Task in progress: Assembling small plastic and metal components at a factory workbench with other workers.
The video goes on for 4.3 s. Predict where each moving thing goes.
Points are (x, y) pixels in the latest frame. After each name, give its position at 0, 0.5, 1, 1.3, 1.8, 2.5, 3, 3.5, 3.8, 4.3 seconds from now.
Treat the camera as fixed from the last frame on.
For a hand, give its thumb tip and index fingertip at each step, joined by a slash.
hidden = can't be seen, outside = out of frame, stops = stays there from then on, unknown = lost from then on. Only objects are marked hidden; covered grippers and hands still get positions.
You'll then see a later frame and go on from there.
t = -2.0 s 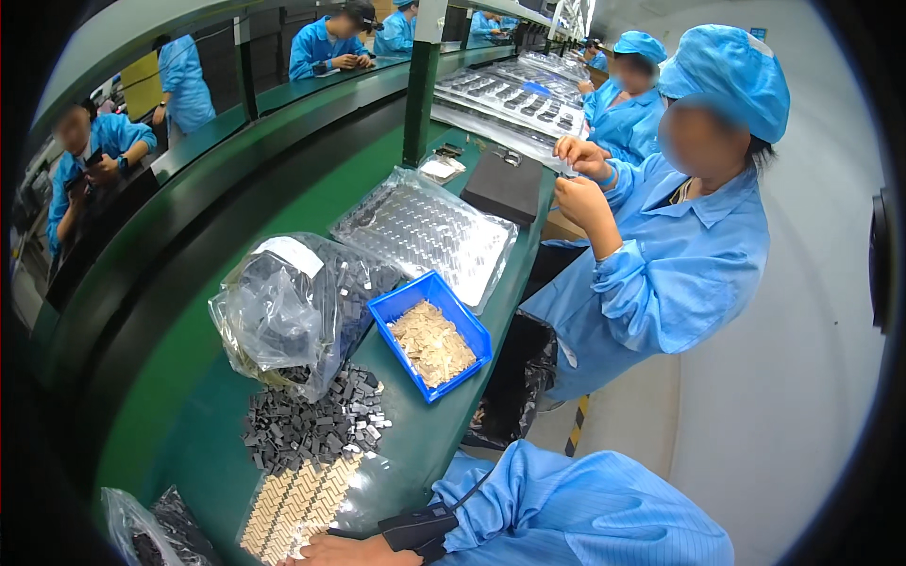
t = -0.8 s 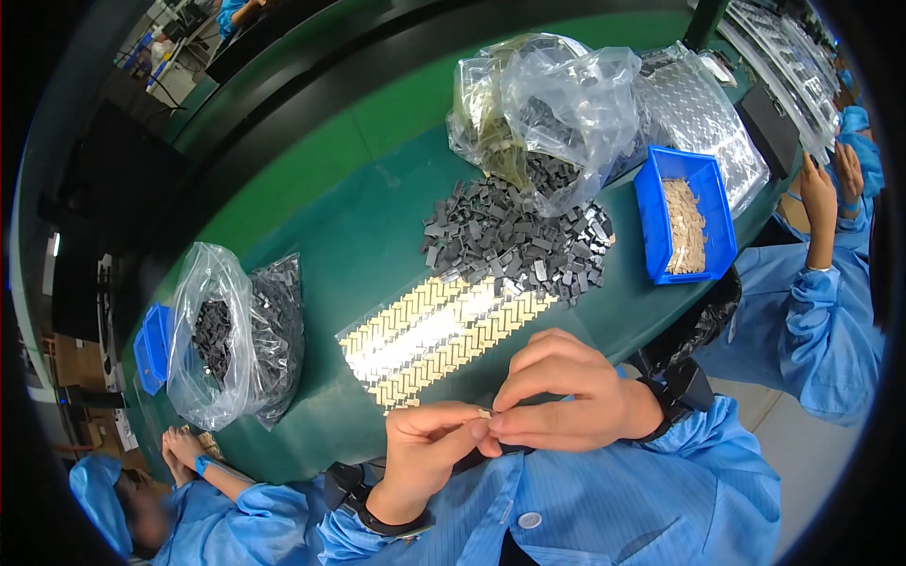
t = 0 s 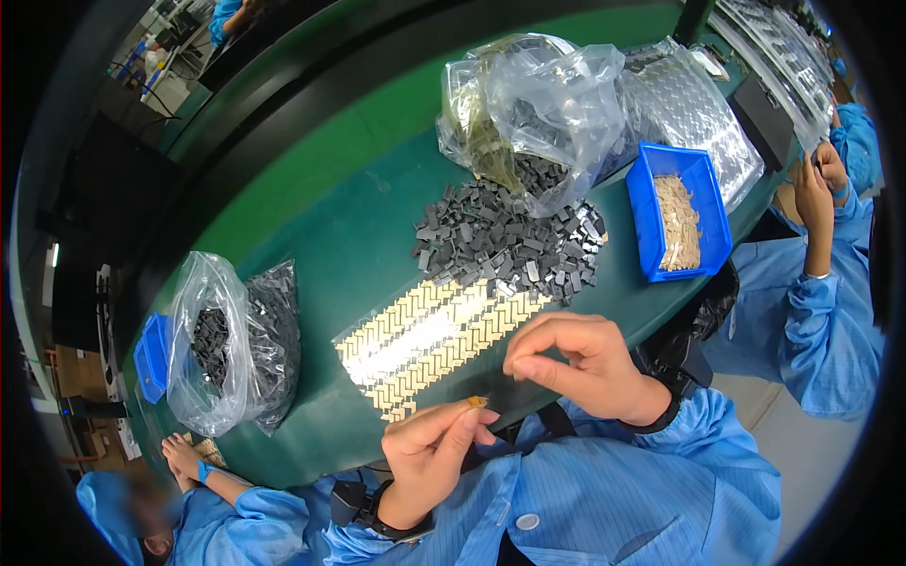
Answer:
small adhesive strip: (477, 402) (479, 398) (473, 395) (479, 392) (455, 378) (515, 393) (536, 405) (569, 315) stops
tan backing paper scrap: hidden hidden (484, 408) (489, 406) (567, 336) hidden hidden hidden hidden hidden
left hand: (476, 416)/(485, 403) (482, 411)/(489, 400) (466, 402)/(464, 388) (475, 404)/(472, 388) (451, 398)/(447, 381) (499, 409)/(524, 408) (518, 419)/(538, 423) (482, 322)/(485, 301) (468, 292)/(461, 277) (461, 297)/(458, 281)
right hand: (520, 368)/(515, 363) (499, 400)/(493, 393) (492, 406)/(480, 398) (486, 400)/(479, 393) (586, 339)/(583, 337) (621, 323)/(619, 314) (557, 404)/(549, 394) (584, 325)/(584, 319) (584, 327)/(585, 320) (575, 328)/(578, 315)

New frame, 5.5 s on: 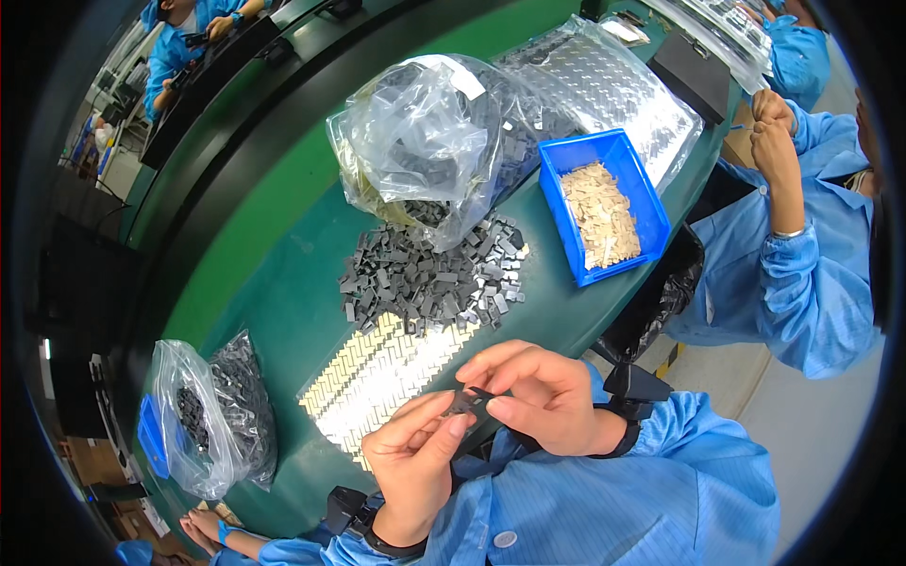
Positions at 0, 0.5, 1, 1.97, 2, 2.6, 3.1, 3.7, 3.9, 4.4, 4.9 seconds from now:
small adhesive strip: (481, 393) (479, 391) (484, 369) (478, 370) (478, 370) (479, 372) (484, 376) (482, 377) hidden hidden hidden
small black plastic piece: (463, 405) (469, 405) (475, 387) (475, 381) (476, 382) (477, 382) (481, 385) (482, 383) (477, 379) (453, 386) (469, 386)
left hand: (459, 426)/(446, 396) (477, 421)/(464, 392) (468, 407)/(460, 375) (473, 399)/(466, 371) (473, 399)/(466, 372) (475, 401)/(466, 372) (475, 403)/(471, 375) (471, 400)/(471, 380) (471, 406)/(471, 386) (435, 405)/(436, 388) (467, 403)/(452, 369)
right hand: (492, 411)/(489, 391) (497, 402)/(494, 395) (502, 385)/(500, 378) (492, 383)/(496, 375) (493, 383)/(497, 376) (490, 386)/(496, 380) (494, 388)/(502, 385) (494, 391)/(502, 388) (488, 388)/(496, 386) (475, 385)/(482, 363) (482, 398)/(478, 378)

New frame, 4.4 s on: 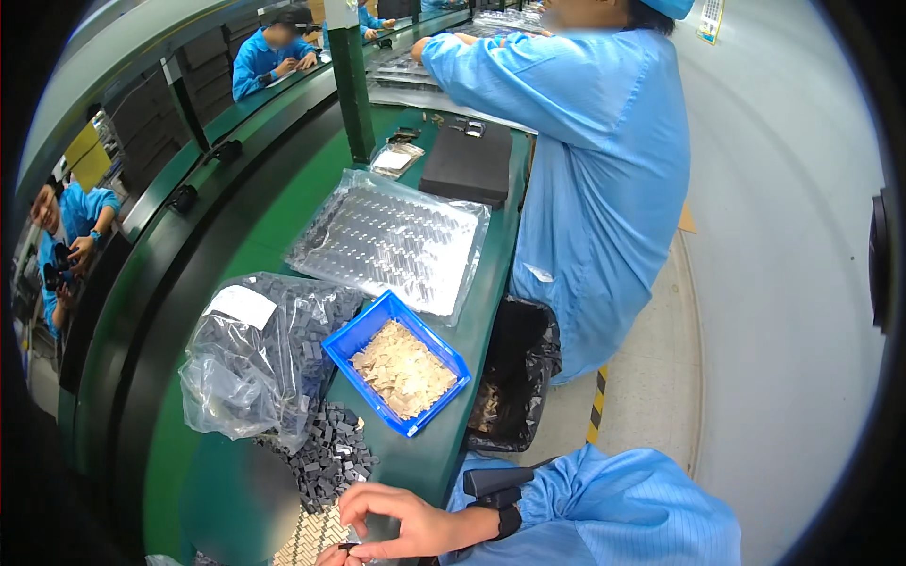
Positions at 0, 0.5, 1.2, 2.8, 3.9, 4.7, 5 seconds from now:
left hand: (350, 561)/(345, 549) (369, 553)/(345, 534) (388, 559)/(361, 538) unknown
right hand: (354, 543)/(352, 527) (372, 548)/(363, 535) (381, 556)/(392, 549) (371, 546)/(385, 534) outside outside outside

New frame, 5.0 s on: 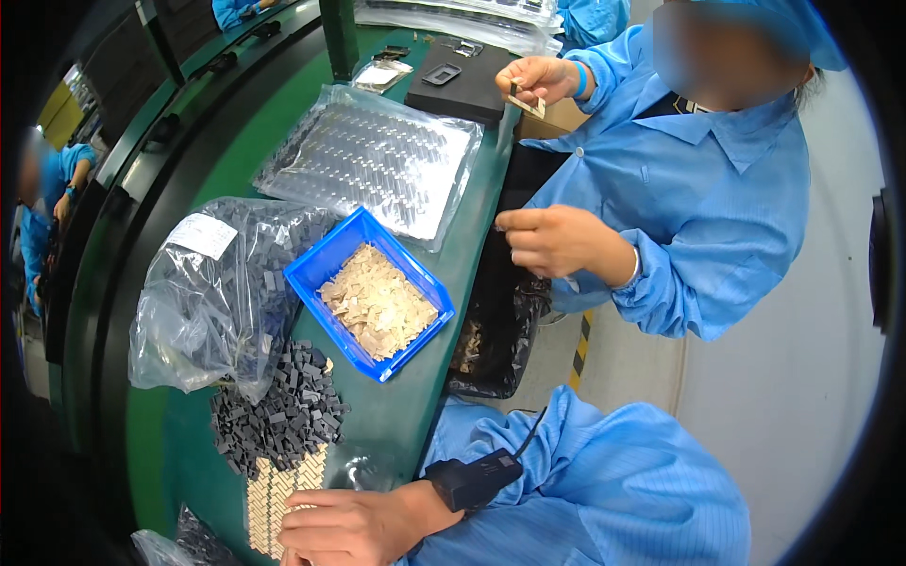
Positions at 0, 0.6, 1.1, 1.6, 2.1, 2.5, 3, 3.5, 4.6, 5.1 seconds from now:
small adhesive strip: hidden (346, 515) (357, 512) (364, 507) (351, 505) (346, 506) (350, 501) (317, 519) (374, 500) (350, 498)
left hand: (297, 562)/(300, 545) (352, 525)/(359, 509) (366, 522)/(367, 510) (373, 517)/(370, 510) (354, 516)/(355, 503) (351, 513)/(339, 504) (355, 511)/(347, 497) (320, 521)/(314, 518) (377, 515)/(367, 509) (315, 460)/(298, 453)
right hand: (313, 563)/(302, 550) (372, 522)/(349, 509) (367, 510)/(356, 503) (363, 502)/(358, 496) (366, 507)/(361, 502) (360, 506)/(356, 504) (357, 502)/(348, 501) (399, 291)/(395, 286) (375, 501)/(374, 492) unknown

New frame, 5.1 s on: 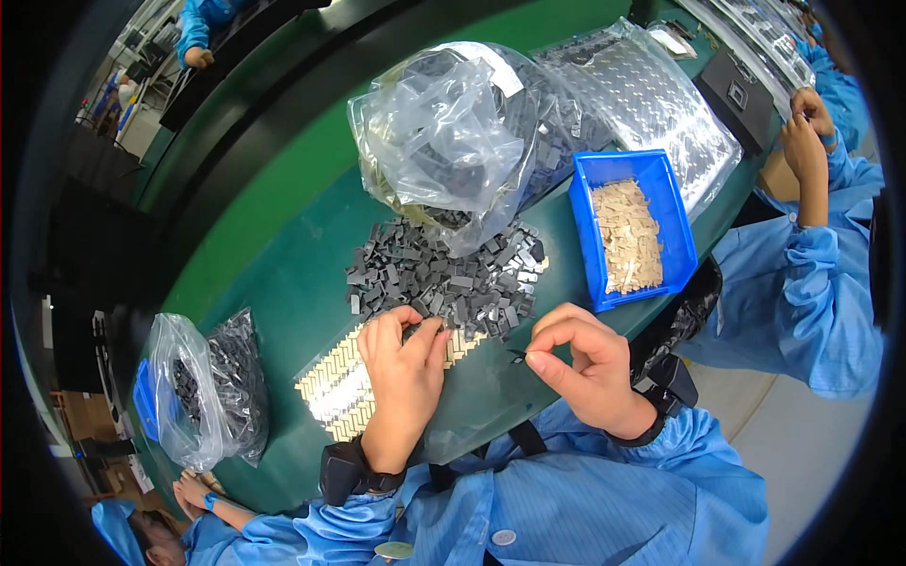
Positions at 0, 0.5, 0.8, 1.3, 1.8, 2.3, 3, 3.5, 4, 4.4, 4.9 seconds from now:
small adhesive strip: (502, 403) (490, 388) (478, 396) (482, 393) (472, 391) (472, 393) (475, 395) (477, 397) (476, 399) (475, 400) hidden
small black plastic piece: (437, 327) (458, 416) (473, 423) (471, 407) (467, 408) (469, 408) (470, 413) (475, 407) (475, 410) stops
left hand: (446, 339)/(437, 324) (437, 393)/(464, 384) (455, 412)/(471, 407) (453, 419)/(461, 390) (474, 425)/(463, 390) (478, 423)/(467, 390) (479, 428)/(470, 395) (468, 421)/(468, 398) (466, 426)/(468, 401) (465, 423)/(467, 402) (470, 422)/(461, 387)

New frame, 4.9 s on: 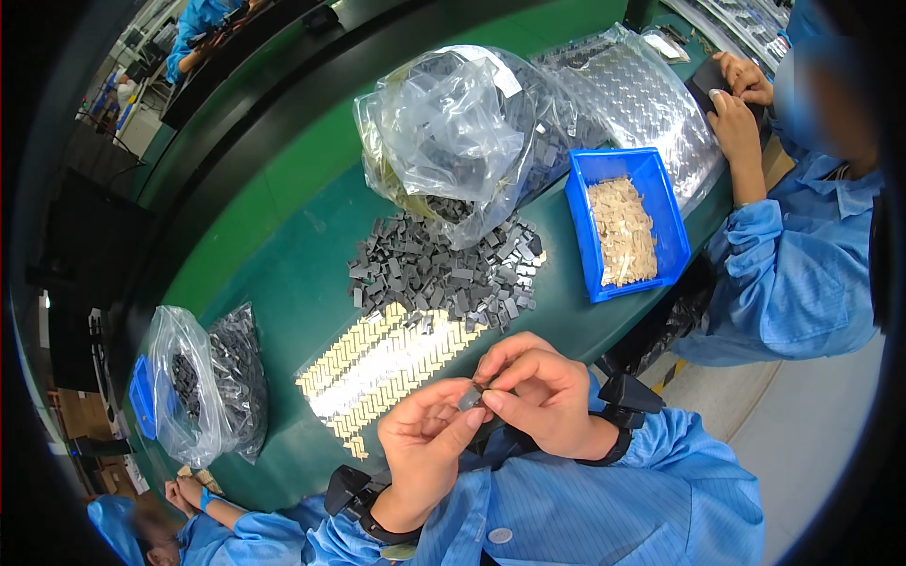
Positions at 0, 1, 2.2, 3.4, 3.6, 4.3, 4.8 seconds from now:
small black plastic piece: (471, 399) (489, 415) hidden hidden hidden hidden hidden
left hand: (472, 411)/(463, 376) (488, 426)/(488, 394) (268, 441)/(259, 417) (368, 465)/(350, 436) (373, 464)/(356, 436) (406, 419)/(412, 394) (426, 416)/(435, 412)
right hand: (487, 399)/(494, 394) (496, 412)/(496, 414) (468, 409)/(493, 394) (367, 458)/(366, 450) (373, 455)/(370, 449) (414, 420)/(410, 416) (431, 415)/(424, 407)

